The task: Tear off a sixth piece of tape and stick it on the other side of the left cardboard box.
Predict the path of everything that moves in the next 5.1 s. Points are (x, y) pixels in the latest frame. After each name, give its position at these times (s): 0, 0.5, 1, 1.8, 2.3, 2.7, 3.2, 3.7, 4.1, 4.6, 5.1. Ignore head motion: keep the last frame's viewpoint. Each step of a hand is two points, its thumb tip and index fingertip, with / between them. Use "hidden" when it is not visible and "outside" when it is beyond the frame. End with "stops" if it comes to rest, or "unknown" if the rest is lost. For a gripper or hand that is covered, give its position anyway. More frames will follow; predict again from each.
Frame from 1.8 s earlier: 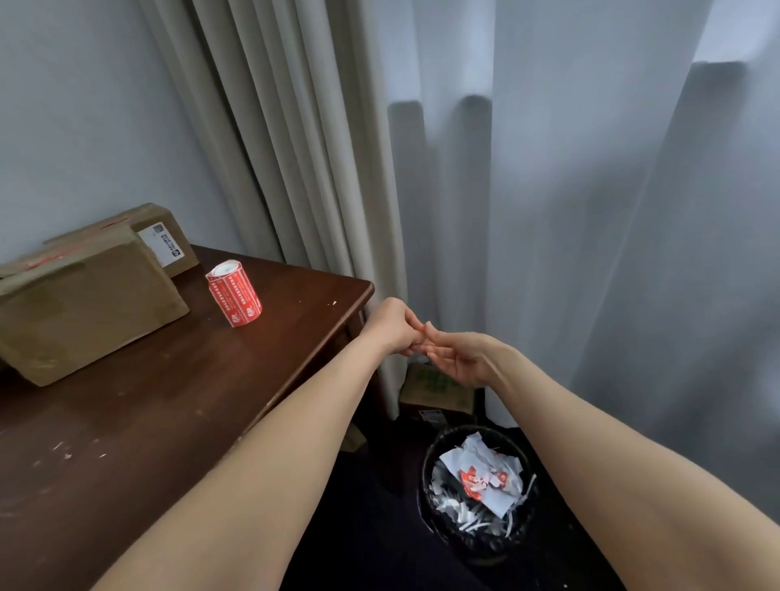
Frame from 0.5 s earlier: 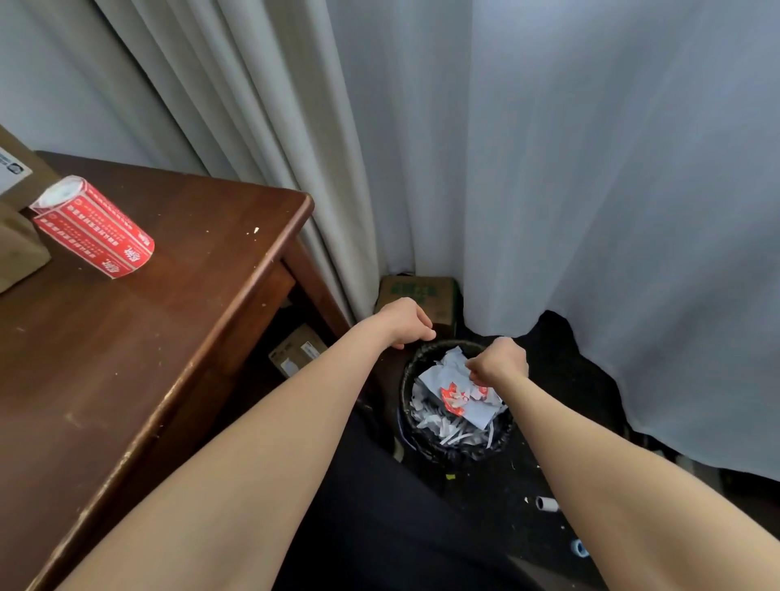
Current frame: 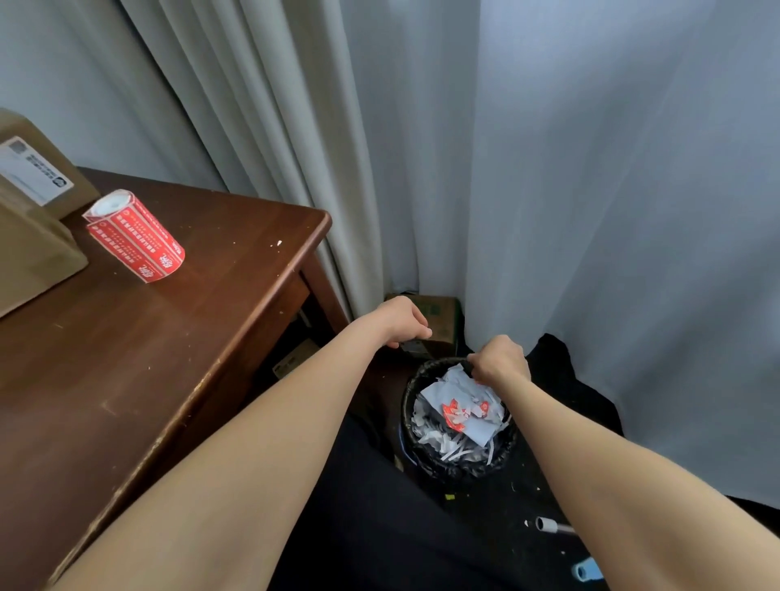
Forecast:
red printed tape roll: (135, 236) (135, 236) (135, 236) (116, 246) (126, 225) (103, 188) (86, 187) (17, 194) stops
large brown cardboard box: (30, 256) (30, 256) (30, 256) (30, 256) (30, 256) (30, 256) (30, 256) (30, 256) (30, 256) (30, 256) outside
left hand: (428, 330)/(428, 327) (392, 289)/(395, 287) (301, 228)/(312, 227) (49, 164)/(106, 199) (59, 183)/(83, 192) (60, 159)/(89, 170) (80, 169)/(96, 167) (68, 173)/(65, 164) outside outside outside
right hand: (470, 358)/(480, 366) (416, 285)/(431, 290) (332, 219)/(358, 210) (127, 219)/(174, 150) (129, 239)/(157, 209) (117, 199)/(152, 179) (122, 208)/(156, 190) (138, 193)/(171, 152) outside outside outside

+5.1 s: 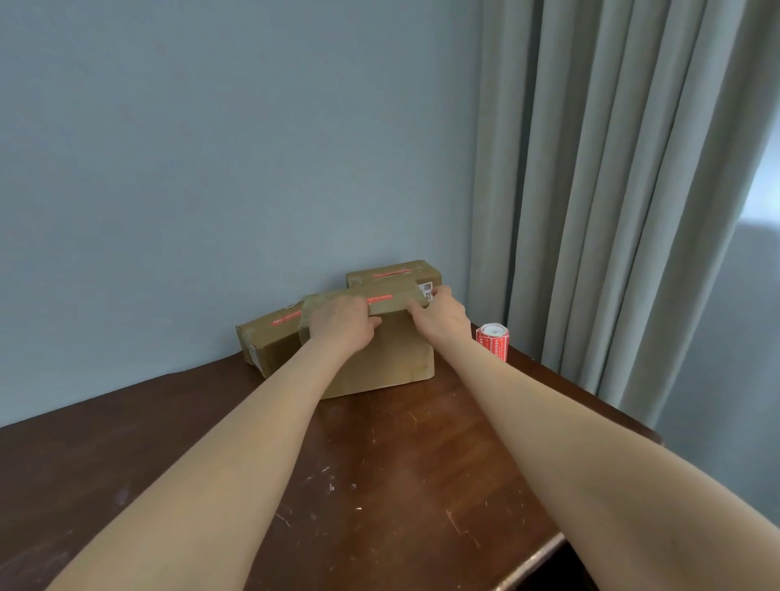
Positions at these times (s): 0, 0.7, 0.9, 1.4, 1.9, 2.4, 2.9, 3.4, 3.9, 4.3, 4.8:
red printed tape roll: (492, 345) (492, 345) (492, 345) (484, 332) (462, 321) (460, 322) stops
large brown cardboard box: (372, 339) (318, 348) (318, 348) (318, 348) (318, 348) (318, 348) (318, 348) (318, 348) (318, 348) (337, 341) (384, 319)
left hand: (378, 312)/(361, 312) (410, 295)/(416, 265) (454, 329)/(452, 300) (465, 343)/(471, 334) (450, 331)/(454, 322) (451, 331)/(450, 325) (436, 335)/(428, 319) (408, 344)/(417, 335) (281, 295)/(267, 276) (264, 295)/(270, 326) (310, 245)/(309, 272)
right hand: (412, 300)/(431, 293) (453, 307)/(496, 269) (475, 348)/(525, 317) (467, 341)/(481, 340) (453, 329)/(462, 327) (447, 337)/(465, 328) (450, 344)/(484, 313) (435, 346)/(478, 306) (369, 346)/(407, 305) (385, 318)/(386, 311) (447, 273)/(457, 285)

